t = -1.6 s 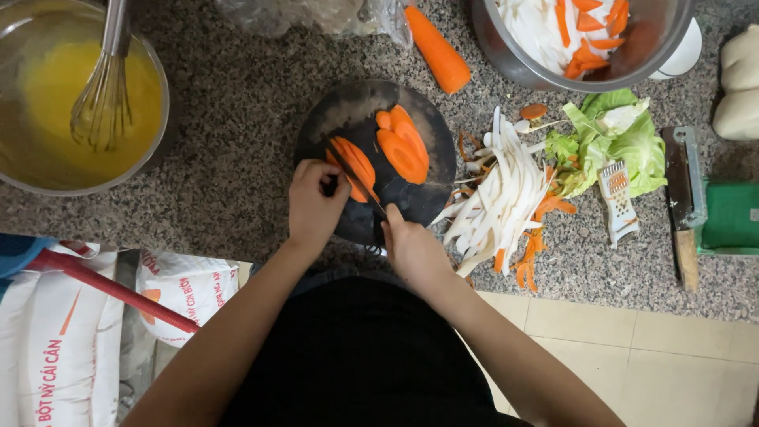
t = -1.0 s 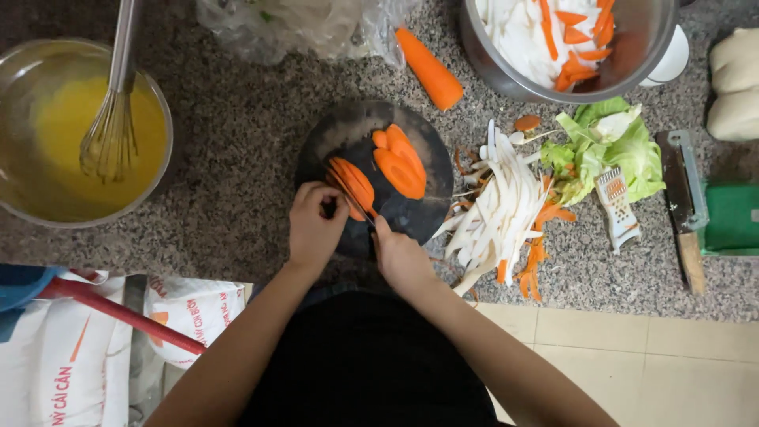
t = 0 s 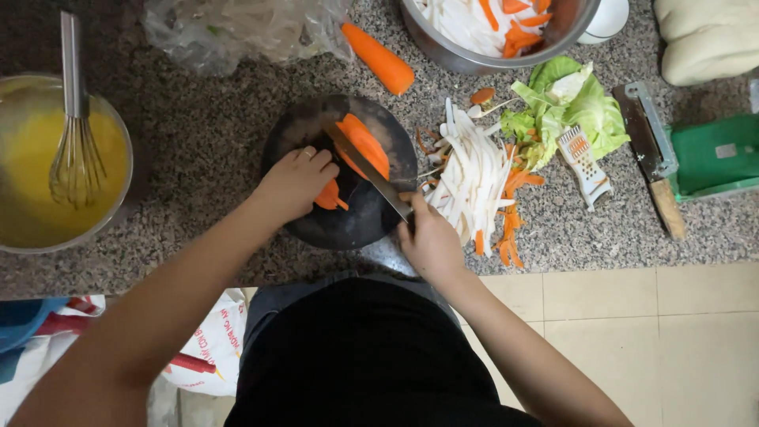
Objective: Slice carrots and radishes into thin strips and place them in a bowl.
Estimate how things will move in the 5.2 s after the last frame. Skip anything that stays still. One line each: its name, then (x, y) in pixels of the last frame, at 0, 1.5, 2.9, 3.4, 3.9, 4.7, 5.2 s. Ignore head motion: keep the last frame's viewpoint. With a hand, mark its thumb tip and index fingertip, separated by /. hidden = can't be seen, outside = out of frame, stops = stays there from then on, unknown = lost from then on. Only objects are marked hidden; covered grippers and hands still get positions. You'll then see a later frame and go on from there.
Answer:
wooden-handled kitchen knife: (382, 185) (472, 164) (435, 163) (368, 181) (365, 182) (359, 188) (364, 185)
bunch of cut carrot slices: (328, 193) (476, 2) hidden hidden hidden hidden hidden
stack of carrot slices: (359, 154) (361, 167) (361, 179) (320, 168) (330, 167) (332, 173) (334, 178)
left hand: (308, 194)/(332, 168) (340, 163)/(353, 149) (346, 194)/(352, 170) (318, 172)/(307, 164) (335, 184)/(322, 173) (333, 185)/(329, 172) (331, 187)/(332, 178)
right hand: (403, 228)/(402, 203) (462, 193)/(466, 184) (428, 198)/(430, 186) (387, 218)/(378, 197) (381, 212)/(378, 196) (384, 225)/(385, 204) (380, 213)/(383, 195)

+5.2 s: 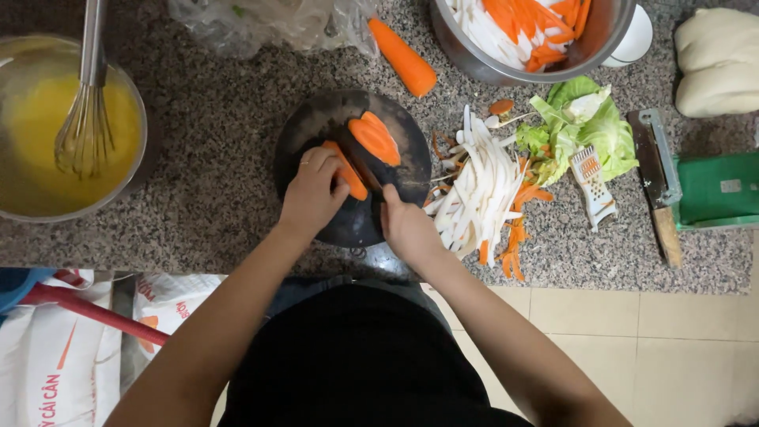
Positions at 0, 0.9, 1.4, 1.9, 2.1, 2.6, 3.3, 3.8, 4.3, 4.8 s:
wooden-handled kitchen knife: (371, 180) (373, 183) (368, 193) (369, 187) (369, 187) (368, 189) (415, 171) (427, 182) (482, 181) (506, 184)
stack of carrot slices: (345, 171) (355, 168) (361, 165) (362, 164) (363, 162) (364, 164) (365, 173) (347, 165) (417, 92) outside
left hand: (339, 179)/(341, 170) (346, 180)/(344, 173) (348, 182)/(347, 174) (349, 179)/(347, 173) (350, 178)/(345, 173) (351, 180)/(349, 175) (364, 171)/(386, 157) (329, 185)/(341, 153) (412, 140)/(406, 84) (445, 93)/(445, 90)
right hand: (385, 211)/(389, 193) (387, 214)/(391, 198) (382, 223)/(385, 203) (388, 224)/(392, 207) (388, 226)/(393, 204) (386, 225)/(391, 210) (430, 215)/(434, 209) (435, 218)/(437, 214) (476, 197)/(473, 198) (495, 202)/(491, 205)

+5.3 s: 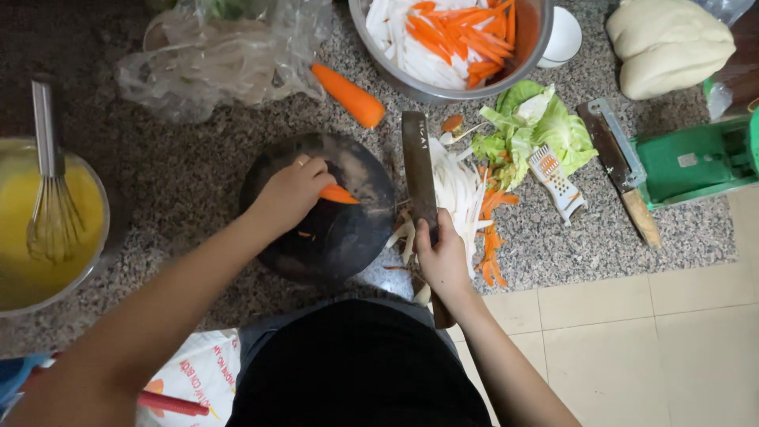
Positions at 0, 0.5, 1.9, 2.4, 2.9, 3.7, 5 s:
wooden-handled kitchen knife: (422, 202) (405, 205) (325, 227) (341, 222) (363, 217) (393, 207) (375, 209)
small bunch of carrot slices: (334, 192) (337, 195) (293, 208) (288, 212) (305, 202) (418, 28) hidden
oval carrot slice: (337, 196) (339, 198) (312, 206) (312, 206) (312, 206) (312, 206) (339, 197)
left hand: (319, 193)/(325, 185) (329, 205)/(333, 188) (301, 215)/(293, 207) (284, 210)/(295, 203) (284, 211)/(278, 199) (416, 58)/(425, 6) (323, 203)/(334, 186)
right hand: (421, 221)/(421, 225) (405, 228)/(409, 224) (349, 255)/(349, 236) (355, 251)/(362, 244) (386, 252)/(386, 222) (409, 247)/(410, 217) (387, 237)/(385, 227)

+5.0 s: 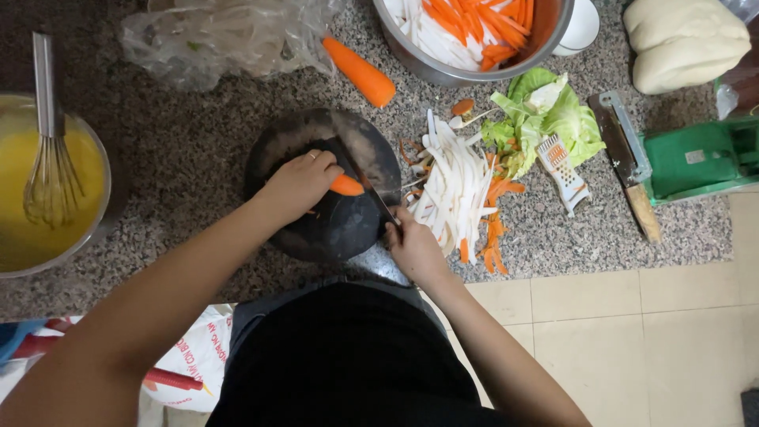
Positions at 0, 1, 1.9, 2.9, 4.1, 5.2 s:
wooden-handled kitchen knife: (376, 198) (367, 192) (367, 192) (361, 197) (393, 180) (387, 173)
oval carrot slice: (343, 184) (336, 180) (334, 180) (330, 172) (352, 176) outside
left hand: (321, 188)/(334, 171) (335, 182)/(326, 177) (330, 181)/(323, 184) (329, 183)/(321, 179) (333, 169)/(360, 150) outside
right hand: (387, 228)/(385, 217) (380, 219)/(383, 213) (380, 219)/(383, 209) (374, 221)/(377, 212) (403, 207)/(407, 203) (430, 201)/(431, 197)

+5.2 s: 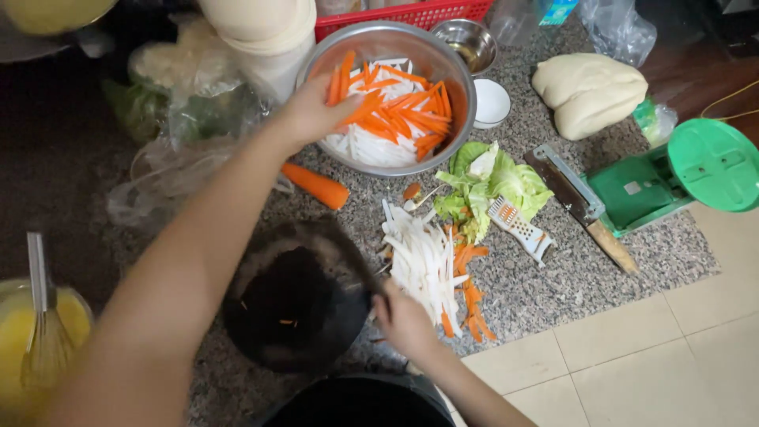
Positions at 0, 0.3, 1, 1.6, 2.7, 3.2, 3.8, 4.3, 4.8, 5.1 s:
wooden-handled kitchen knife: (362, 270) (328, 262) (320, 266) stops
large peeled carrot: (315, 185) (315, 185) (309, 160) (328, 208) (492, 253) (607, 330) (659, 388) (458, 320) (260, 342) (255, 307)
left hand: (359, 102)/(352, 96) (334, 136)/(329, 117) (220, 244)/(205, 228) (226, 247)/(215, 240) unknown
right hand: (380, 300)/(381, 296) (342, 292)/(340, 258) (312, 183)/(319, 161) (325, 199)/(314, 211) (532, 297)/(525, 291) (680, 382)/(650, 373) outside (595, 403)/(583, 391) (430, 319)/(417, 303) (405, 241)/(408, 227)

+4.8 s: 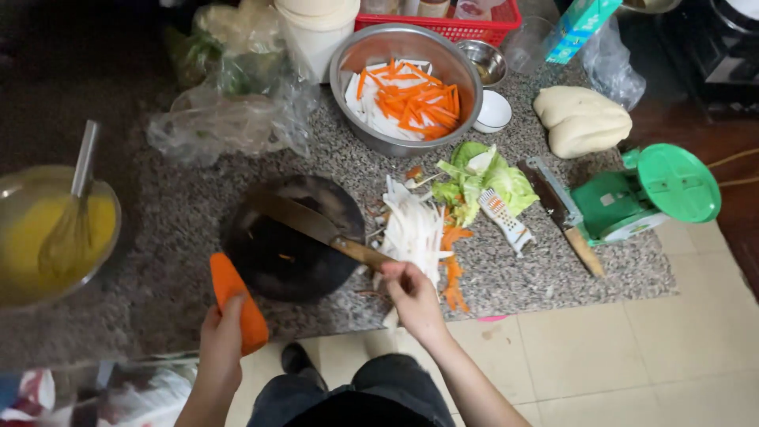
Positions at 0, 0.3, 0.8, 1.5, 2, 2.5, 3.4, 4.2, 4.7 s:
steel bowl of radish and carrot strips: (406, 90) (406, 90) (380, 86) (375, 112) (396, 158) (393, 229) (384, 217) (375, 211) (396, 190)
large peeled carrot: (238, 302) (239, 271) (264, 245) (265, 244) (273, 226) (273, 226) hidden hidden hidden
left hand: (236, 296)/(242, 300) (236, 257)/(238, 269) (279, 224)/(250, 231) (284, 218)/(250, 223) (330, 191)/(327, 168) (321, 255)/(315, 242) (309, 259)/(305, 240) (303, 245)/(298, 230) (316, 247)/(308, 223)
right hand: (392, 284)/(384, 270) (382, 216)/(386, 210) (410, 136)/(402, 143) (398, 179)/(401, 177) (482, 203)/(477, 202) (466, 267)/(475, 252) (459, 270)/(479, 241) (458, 261)/(464, 240) (467, 245)/(488, 205)

